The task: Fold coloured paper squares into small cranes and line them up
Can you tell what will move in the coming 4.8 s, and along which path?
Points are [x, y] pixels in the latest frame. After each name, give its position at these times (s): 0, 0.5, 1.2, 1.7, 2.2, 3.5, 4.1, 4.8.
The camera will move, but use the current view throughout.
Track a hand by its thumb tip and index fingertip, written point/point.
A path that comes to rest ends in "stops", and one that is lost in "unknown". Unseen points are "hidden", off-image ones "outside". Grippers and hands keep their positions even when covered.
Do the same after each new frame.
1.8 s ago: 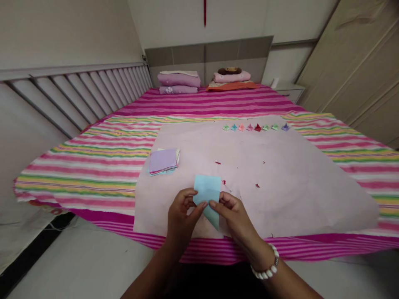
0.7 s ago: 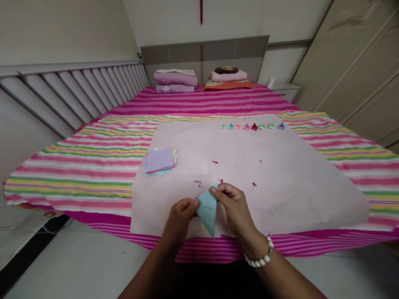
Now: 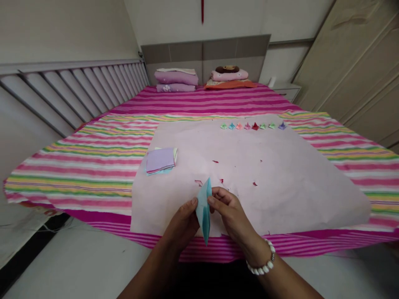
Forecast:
light blue origami paper: [204, 208] [208, 204] [207, 208] [208, 193] [207, 193] [207, 197] stops
left hand: [199, 197]/[207, 205] [202, 197]/[202, 204] [204, 204]/[204, 190] [199, 192]/[205, 193] [204, 198]/[200, 205] [206, 204]/[205, 191] [201, 208]/[212, 204] [205, 206]/[204, 197]
right hand: [207, 197]/[206, 196] [205, 203]/[206, 196] [213, 200]/[204, 198] [216, 192]/[212, 192] [209, 198]/[215, 203] [205, 206]/[209, 208] [208, 209]/[207, 207] [209, 203]/[212, 206]

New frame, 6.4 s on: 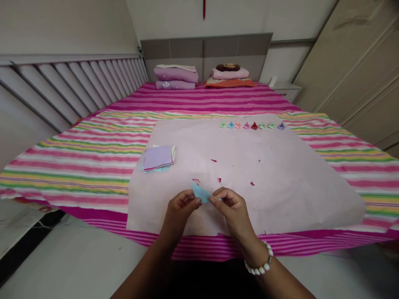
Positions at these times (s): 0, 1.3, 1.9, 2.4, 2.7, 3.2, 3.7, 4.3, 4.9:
light blue origami paper: [201, 194] [208, 202] [204, 199] [201, 200] [207, 204] [204, 193] [202, 201] [203, 202] [207, 195]
left hand: [202, 199]/[200, 194] [207, 206]/[203, 202] [206, 202]/[204, 188] [202, 202]/[204, 190] [204, 201]/[206, 191] [205, 202]/[203, 197] [208, 201]/[206, 199] [200, 189]/[198, 203] [203, 199]/[198, 193]
right hand: [212, 197]/[214, 201] [207, 202]/[204, 199] [210, 199]/[205, 200] [210, 203]/[200, 202] [211, 199]/[207, 198] [213, 194]/[210, 194] [205, 203]/[209, 205] [199, 210]/[203, 218] [206, 202]/[210, 208]

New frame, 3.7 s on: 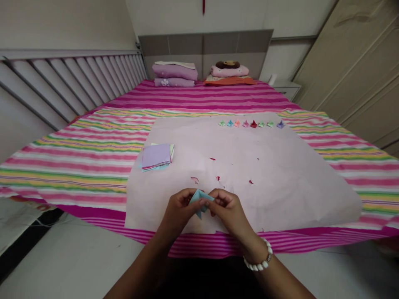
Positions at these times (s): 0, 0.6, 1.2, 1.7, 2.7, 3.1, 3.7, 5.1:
left hand: [206, 199]/[204, 197] [198, 188]/[196, 201] [201, 197]/[196, 192] [202, 196]/[201, 193] [203, 201]/[203, 193] [203, 199]/[203, 197] [200, 193]/[201, 188] [202, 199]/[199, 200]
right hand: [203, 201]/[207, 204] [197, 209]/[201, 216] [204, 200]/[207, 207] [207, 198]/[209, 180] [207, 199]/[208, 195] [209, 198]/[203, 195] [209, 196]/[212, 198] [208, 198]/[205, 198]

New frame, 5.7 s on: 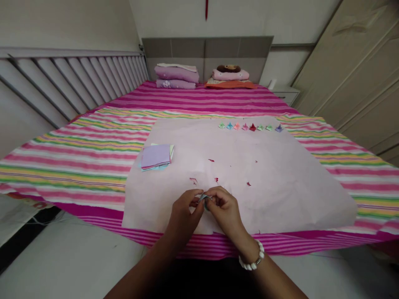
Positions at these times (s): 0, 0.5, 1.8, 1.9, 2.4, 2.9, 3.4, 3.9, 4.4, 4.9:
left hand: [205, 202]/[204, 192] [204, 206]/[212, 197] [204, 202]/[198, 193] [204, 203]/[198, 198] [203, 206]/[196, 203] [205, 199]/[204, 196] [208, 199]/[204, 199] [206, 200]/[202, 199] [204, 200]/[203, 192] [201, 199]/[205, 198]
right hand: [207, 199]/[204, 198] [210, 195]/[208, 193] [205, 198]/[208, 196] [204, 200]/[207, 196] [202, 206]/[205, 200] [208, 198]/[209, 196] [210, 200]/[210, 198] [206, 201]/[212, 196] [206, 199]/[210, 195] [208, 197]/[200, 194]

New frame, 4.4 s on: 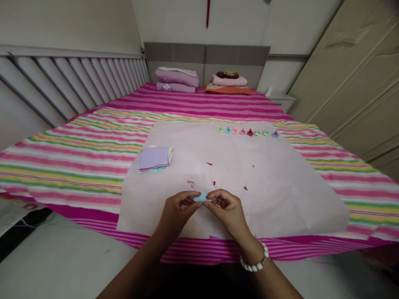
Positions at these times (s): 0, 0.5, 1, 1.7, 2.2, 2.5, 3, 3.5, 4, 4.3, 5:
light blue origami paper: [201, 198] [201, 200] [202, 201] [200, 202] [203, 197] [202, 190] stops
left hand: [202, 203]/[200, 195] [199, 202]/[203, 201] [200, 202]/[199, 205] [197, 194]/[195, 204] [199, 197]/[202, 196] [199, 191]/[201, 191] [200, 187]/[203, 187] [196, 186]/[197, 187] [195, 187]/[201, 186] [198, 188]/[202, 186] [199, 191]/[203, 187]
right hand: [204, 202]/[207, 199] [205, 201]/[198, 198] [204, 202]/[199, 203] [203, 198]/[207, 204] [205, 190]/[208, 201] [205, 190]/[206, 186] [205, 186]/[202, 188] [208, 187]/[206, 189] [210, 187]/[205, 189] [209, 189]/[205, 187] [207, 190]/[202, 187]

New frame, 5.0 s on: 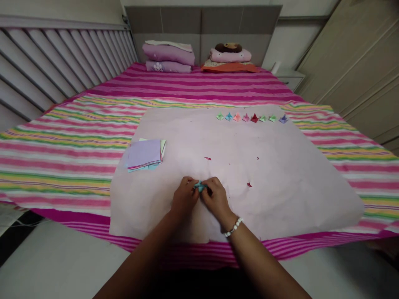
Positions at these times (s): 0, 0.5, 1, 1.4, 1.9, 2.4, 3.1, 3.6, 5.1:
light blue origami paper: [199, 186] [200, 186] [201, 186] [202, 187] [200, 183] [203, 175] [213, 114] [209, 116] [208, 112]
left hand: [196, 189]/[201, 184] [197, 188]/[202, 184] [198, 188]/[203, 184] [199, 187]/[203, 186] [199, 185]/[201, 186] [194, 183]/[194, 174] [191, 191]/[198, 187] [193, 193]/[200, 192] [155, 162]/[151, 152]
right hand: [205, 189]/[199, 186] [204, 189]/[198, 183] [204, 189]/[200, 182] [207, 189]/[200, 185] [206, 188]/[200, 189] [211, 180]/[207, 183] [214, 115]/[217, 113] [209, 116]/[212, 114] [197, 180]/[193, 182]

